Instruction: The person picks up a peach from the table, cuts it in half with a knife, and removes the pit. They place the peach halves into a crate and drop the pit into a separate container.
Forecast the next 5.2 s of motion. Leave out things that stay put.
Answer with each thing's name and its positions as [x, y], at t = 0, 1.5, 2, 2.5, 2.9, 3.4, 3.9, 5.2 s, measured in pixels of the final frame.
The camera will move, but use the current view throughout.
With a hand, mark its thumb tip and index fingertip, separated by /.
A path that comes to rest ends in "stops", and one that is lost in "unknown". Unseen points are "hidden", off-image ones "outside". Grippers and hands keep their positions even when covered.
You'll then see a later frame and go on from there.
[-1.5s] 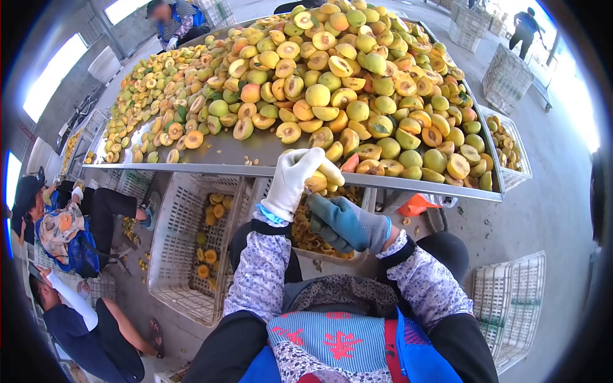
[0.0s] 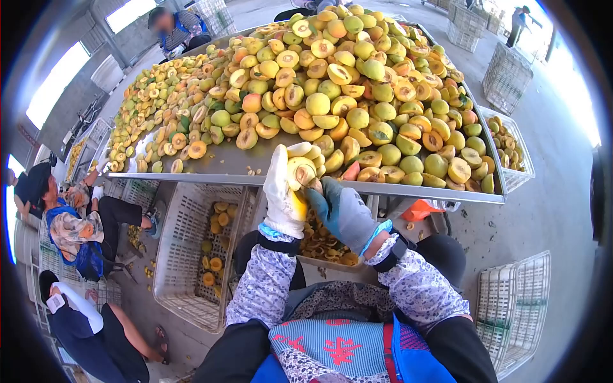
metal loop pitting knife: [308, 180] hidden hidden [311, 175] [309, 186] [310, 189] [306, 200] hidden
yellow peach half: [301, 172] [244, 180] hidden hidden hidden hidden hidden hidden
yellow-green peach half: hidden [292, 168] [299, 157] [304, 170] [303, 175] [303, 181] [308, 187] hidden
left hand: [276, 150]/[304, 146] [219, 153]/[240, 144] [308, 159]/[300, 146] [278, 150]/[304, 144] [282, 150]/[301, 144] [287, 147]/[313, 143] [288, 149]/[320, 149] [298, 159]/[278, 154]
right hand: [311, 192]/[321, 195] [312, 224]/[323, 228] [316, 218]/[324, 216] [309, 191]/[318, 195] [307, 199]/[313, 201] [307, 197]/[310, 216] [307, 200]/[310, 233] [320, 224]/[331, 221]

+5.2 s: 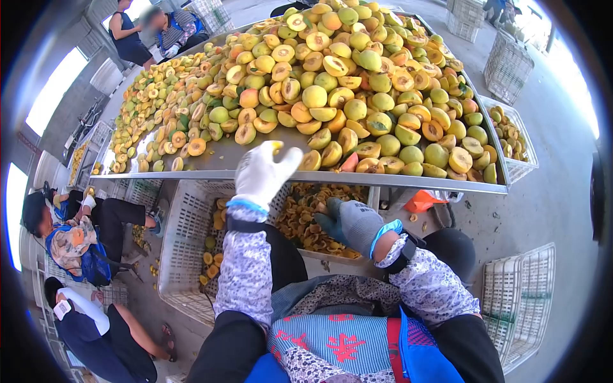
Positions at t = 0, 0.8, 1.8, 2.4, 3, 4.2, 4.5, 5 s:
metal loop pitting knife: hidden [314, 171] [304, 190] [301, 191] [301, 192] [305, 170] [309, 174] [308, 177]
yellow peach half: [309, 162] [297, 160] [298, 181] [302, 184] [300, 184] hidden hidden hidden
yellow peach half: [245, 134] [245, 134] [245, 134] [245, 134] [245, 134] [295, 158] [300, 166] [300, 170]
left hand: [294, 152]/[275, 148] [288, 147]/[295, 138] [286, 148]/[309, 146] [298, 151]/[322, 152] [295, 148]/[320, 143] [291, 146]/[292, 136] [271, 146]/[296, 136] [270, 154]/[298, 145]
right hand: [319, 216]/[331, 214] [315, 186]/[324, 189] [301, 197]/[302, 215] [304, 194]/[319, 232] [307, 196]/[309, 237] [302, 187]/[304, 185] [306, 187]/[312, 193] [301, 186]/[298, 199]

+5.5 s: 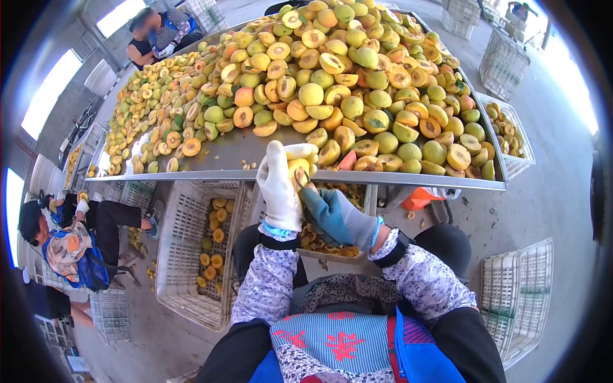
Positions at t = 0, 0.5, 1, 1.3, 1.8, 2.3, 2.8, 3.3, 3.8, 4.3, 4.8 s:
metal loop pitting knife: [304, 182] [301, 184] [299, 186] [293, 192] [303, 193] [312, 193] [314, 161] [300, 179] [298, 189] [290, 198] [309, 196]
yellow peach half: [299, 172] [300, 175] [299, 179] [291, 185] [204, 185] hidden hidden hidden hidden hidden hidden
yellow peach half: [265, 129] [265, 129] [265, 129] [265, 129] [265, 129] [269, 130] [295, 155] [291, 168] [293, 178] [280, 176] hidden
left hand: [273, 142]/[305, 150] [274, 141]/[309, 153] [270, 144]/[308, 160] [275, 142]/[287, 177] [186, 164]/[202, 166] [276, 136]/[258, 122] [291, 156]/[281, 138] [264, 146]/[297, 140] [271, 143]/[307, 156] [257, 143]/[282, 147] [264, 133]/[253, 117]
right hand: [302, 186]/[308, 220] [304, 186]/[312, 225] [304, 191]/[313, 229] [298, 199]/[306, 232] [322, 215]/[331, 214] [311, 202]/[318, 201] [311, 177]/[318, 181] [298, 193]/[309, 198] [296, 196]/[296, 220] [296, 206]/[308, 236] [308, 207]/[316, 208]

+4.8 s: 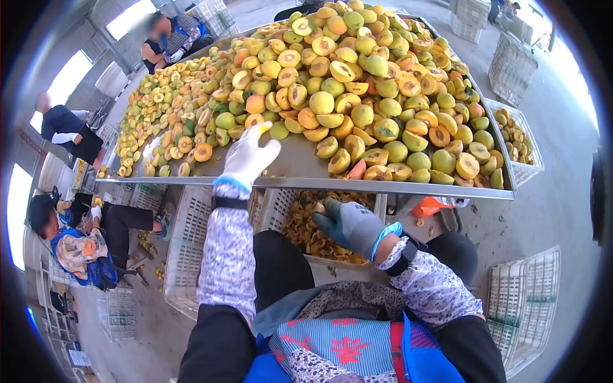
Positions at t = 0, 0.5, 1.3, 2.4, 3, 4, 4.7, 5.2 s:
metal loop pitting knife: [319, 205] [316, 177] [313, 188] [312, 197] [311, 202] [302, 205] [322, 201] [323, 175]
green-skinned peach half: [279, 130] [288, 145] [300, 184] [305, 192] [307, 197] [302, 201] hidden hidden
yellow peach half: hidden [294, 134] [294, 134] [294, 134] [294, 134] [294, 134] [292, 128] [311, 162]
left hand: [275, 142]/[264, 125] [275, 137]/[282, 130] [283, 156]/[306, 149] [287, 162]/[309, 155] [293, 159]/[319, 155] [299, 158]/[324, 156] [302, 132]/[280, 123] [296, 152]/[301, 137]
right hand: [318, 216]/[325, 216] [316, 192]/[320, 195] [309, 201]/[313, 200] [310, 208]/[316, 197] [308, 208]/[306, 230] [307, 208]/[320, 244] [321, 212]/[327, 210] [319, 189]/[323, 192]

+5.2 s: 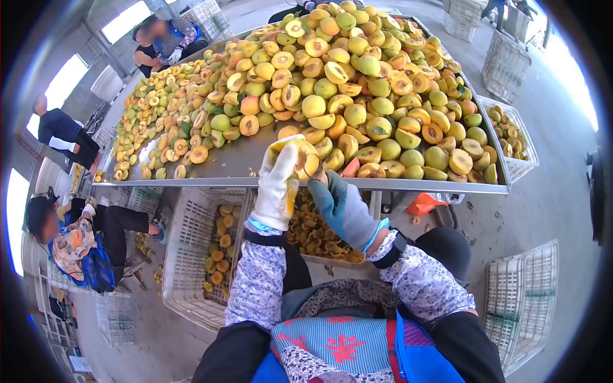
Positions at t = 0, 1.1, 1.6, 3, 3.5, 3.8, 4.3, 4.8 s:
metal loop pitting knife: [317, 172] [303, 191] [305, 195] hidden [318, 176] [316, 177] [316, 186] [317, 187]
yellow peach half: [305, 161] [296, 182] [298, 185] hidden hidden hidden hidden hidden
orange-yellow peach half: [288, 133] [288, 133] [288, 133] [288, 133] [292, 152] [307, 169] [310, 177] [312, 178]
left hand: [290, 151]/[294, 136] [269, 164]/[295, 157] [271, 159]/[297, 156] [293, 144]/[283, 119] [275, 133]/[298, 132] [283, 148]/[313, 143] [286, 153]/[315, 153] [284, 161]/[313, 156]
right hand: [313, 187]/[317, 190] [301, 202]/[299, 200] [300, 204]/[298, 220] [324, 211]/[334, 209] [317, 188]/[325, 191] [314, 190]/[318, 192] [314, 197]/[313, 200] [312, 200]/[307, 200]

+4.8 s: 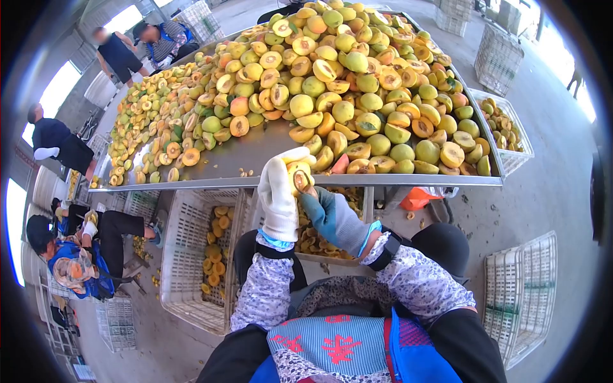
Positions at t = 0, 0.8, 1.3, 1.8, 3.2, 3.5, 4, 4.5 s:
metal loop pitting knife: [306, 185] [285, 199] hidden hidden [287, 183] [280, 187] hidden hidden
orange-yellow peach half: [299, 176] [285, 185] hidden hidden hidden hidden hidden hidden
yellow peach half: hidden hidden [257, 133] [289, 144] [281, 173] [283, 176] [197, 182] [190, 240]
left hand: [271, 161]/[300, 154] [262, 150]/[297, 149] [270, 130]/[256, 127] [302, 141]/[295, 138] [253, 141]/[287, 139] [262, 139]/[298, 145] [167, 165]/[187, 148] [173, 228]/[183, 226]
right hand: [301, 198]/[296, 198] [293, 209]/[301, 244] [298, 219]/[309, 220] [304, 220]/[316, 220] [285, 193]/[292, 219] [280, 193]/[288, 228] [310, 234]/[318, 231] [312, 261]/[312, 257]

